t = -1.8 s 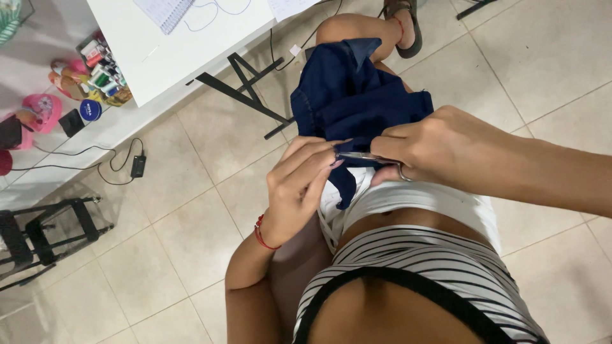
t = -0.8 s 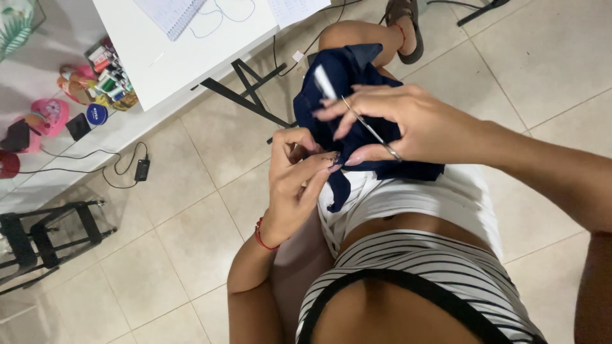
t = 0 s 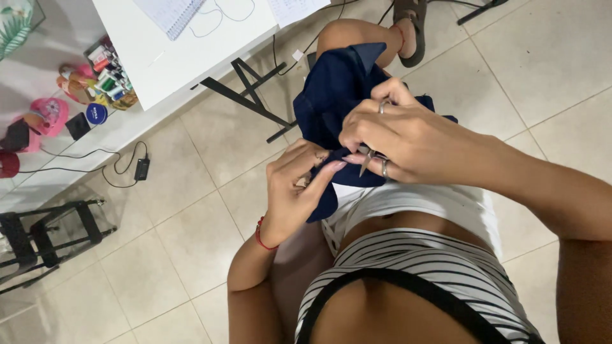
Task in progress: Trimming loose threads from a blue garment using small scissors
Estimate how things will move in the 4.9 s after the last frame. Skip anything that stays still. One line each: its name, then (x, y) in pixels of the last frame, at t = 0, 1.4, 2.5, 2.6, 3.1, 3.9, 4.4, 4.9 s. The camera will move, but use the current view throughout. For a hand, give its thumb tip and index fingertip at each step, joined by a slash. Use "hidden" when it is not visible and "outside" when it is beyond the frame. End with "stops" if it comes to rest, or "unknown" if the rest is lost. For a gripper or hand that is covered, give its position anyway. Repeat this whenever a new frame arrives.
navy blue garment: (342, 107) (332, 114) (347, 110) stops
small metal scissors: (373, 151) (353, 173) (362, 171) (362, 170) (364, 169) (368, 170) stops
left hand: (342, 161)/(335, 164) (303, 160)/(317, 159) (312, 160)/(327, 162) (312, 160)/(327, 162) (314, 157)/(334, 159) (312, 160)/(333, 162) (315, 159)/(332, 164) (323, 163)/(334, 171)
right hand: (357, 148)/(357, 152) (345, 198)/(343, 168) (356, 199)/(355, 164) (356, 198)/(351, 161) (357, 195)/(359, 166) (363, 198)/(360, 163) (364, 182)/(367, 160) (363, 186)/(371, 162)

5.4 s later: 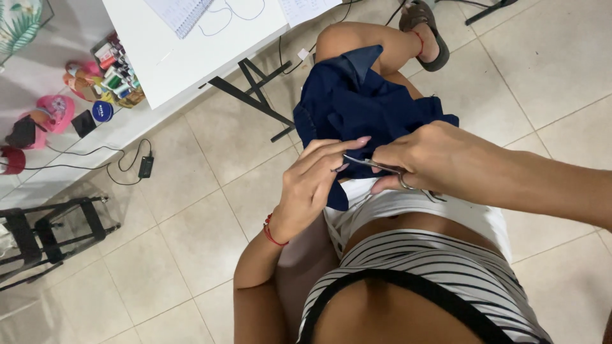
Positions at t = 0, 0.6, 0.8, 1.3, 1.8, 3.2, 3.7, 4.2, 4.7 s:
navy blue garment: (363, 110) (341, 105) (341, 106) (343, 110) (351, 113) (362, 114) stops
small metal scissors: (382, 167) (374, 132) (386, 124) (383, 152) (401, 143) (377, 190) (378, 187) (374, 186) (376, 183)
left hand: (336, 161)/(343, 173) (332, 158)/(341, 153) (328, 154)/(335, 153) (342, 157)/(348, 159) (342, 162)/(346, 161) (333, 165)/(347, 167) stops
right hand: (377, 195)/(392, 172) (349, 162)/(353, 146) (353, 140)/(358, 127) (354, 173)/(361, 148) (363, 143)/(366, 147) (374, 234)/(347, 197) (371, 230)/(354, 199) (364, 228)/(358, 202) (366, 220)/(353, 196)

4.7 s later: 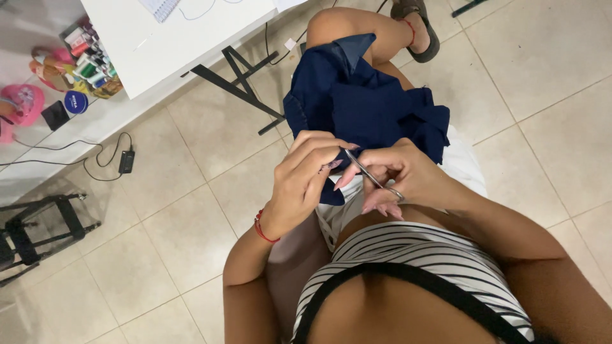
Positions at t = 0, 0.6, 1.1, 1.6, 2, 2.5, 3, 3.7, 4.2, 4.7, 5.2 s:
navy blue garment: (361, 105) (361, 106) (362, 105) (363, 105) (365, 104) (365, 104) (363, 104) (356, 109) (351, 109) (348, 109) (358, 109)
small metal scissors: (370, 175) (370, 181) (371, 179) (370, 177) (371, 180) (371, 180) (369, 177) (417, 129) (409, 120) (403, 134) (430, 122)
left hand: (329, 157)/(344, 163) (327, 157)/(342, 159) (332, 157)/(346, 159) (329, 158)/(345, 159) (330, 158)/(348, 160) (328, 156)/(346, 157) (330, 159)/(346, 160) (326, 156)/(343, 159) (327, 151)/(339, 154) (347, 162)/(347, 161) (339, 154)/(345, 156)
right hand: (360, 213)/(347, 189) (359, 218)/(343, 190) (358, 218)/(344, 190) (352, 203)/(352, 178) (353, 213)/(360, 190) (353, 211)/(366, 192) (352, 200)/(359, 189) (372, 159)/(365, 100) (367, 130)/(383, 122) (360, 148)/(371, 132) (384, 133)/(405, 95)

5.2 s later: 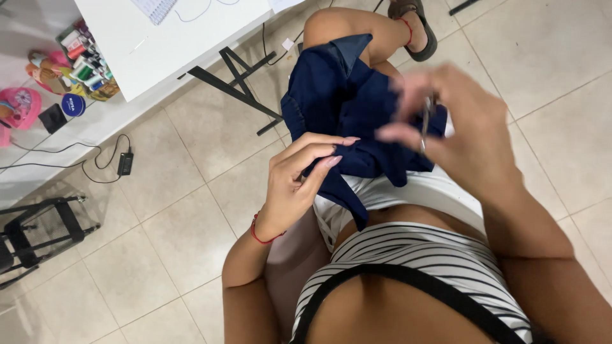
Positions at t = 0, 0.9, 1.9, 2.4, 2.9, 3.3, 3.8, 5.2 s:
navy blue garment: (354, 110) (355, 107) (355, 109) (357, 109) (355, 109) (355, 109) (357, 108) (340, 108)
small metal scissors: (426, 122) (377, 169) (372, 160) (380, 165) (379, 164) (379, 165) (378, 163) (388, 153)
left hand: (336, 155)/(342, 157) (338, 158)/(343, 158) (341, 159)/(348, 159) (336, 156)/(344, 158) (337, 159)/(343, 161) (339, 159)/(346, 159) (336, 158)/(349, 160) (351, 160)/(347, 156)
right hand: (380, 134)/(400, 96) (369, 197)/(366, 164) (373, 173)/(400, 164) (377, 190)/(397, 163) (378, 189)/(397, 162) (378, 189)/(395, 163) (375, 190)/(398, 169) (367, 142)/(367, 146)

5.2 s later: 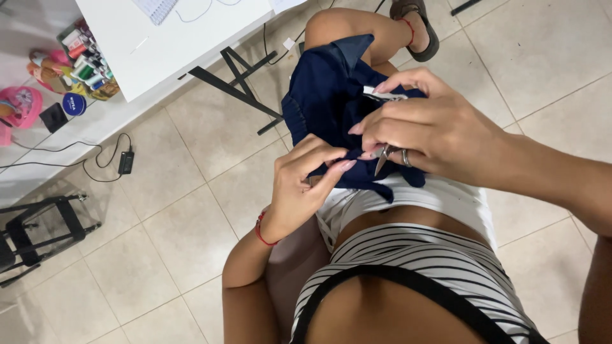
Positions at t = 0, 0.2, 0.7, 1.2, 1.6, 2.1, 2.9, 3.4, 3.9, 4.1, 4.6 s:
navy blue garment: (340, 109) (341, 109) (357, 109) stops
small metal scissors: (388, 155) (399, 125) (375, 180) (374, 169) (378, 166) stops
left hand: (351, 161)/(347, 158) (344, 161)/(343, 156) (344, 156)/(347, 154) stops
right hand: (368, 144)/(367, 148) (369, 145)/(369, 128) (372, 222)/(385, 185) (373, 202)/(386, 168) (374, 195)/(400, 174) (373, 198)/(393, 175) (376, 196)/(403, 171) (375, 205)/(396, 175) (377, 207)/(396, 182) (374, 208)/(409, 179) (377, 207)/(400, 179)

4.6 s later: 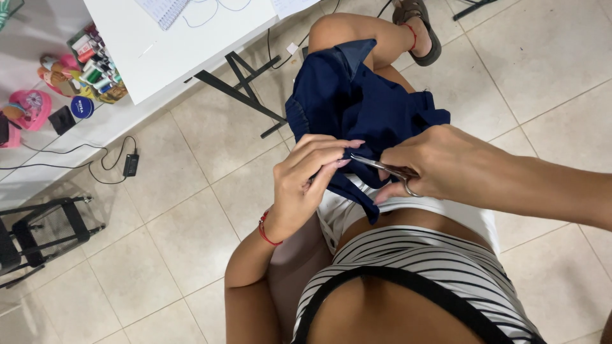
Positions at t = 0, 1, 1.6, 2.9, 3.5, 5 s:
navy blue garment: (361, 110) (361, 110) (335, 111) (351, 121) (362, 114) (361, 116)
small metal scissors: (384, 168) (385, 170) (379, 134) (396, 98) (381, 172) (379, 170)
right hand: (380, 207)/(403, 179) (380, 208)/(418, 181) (356, 169)/(349, 142) (366, 129)/(371, 73) (379, 204)/(368, 163) (375, 207)/(375, 173)

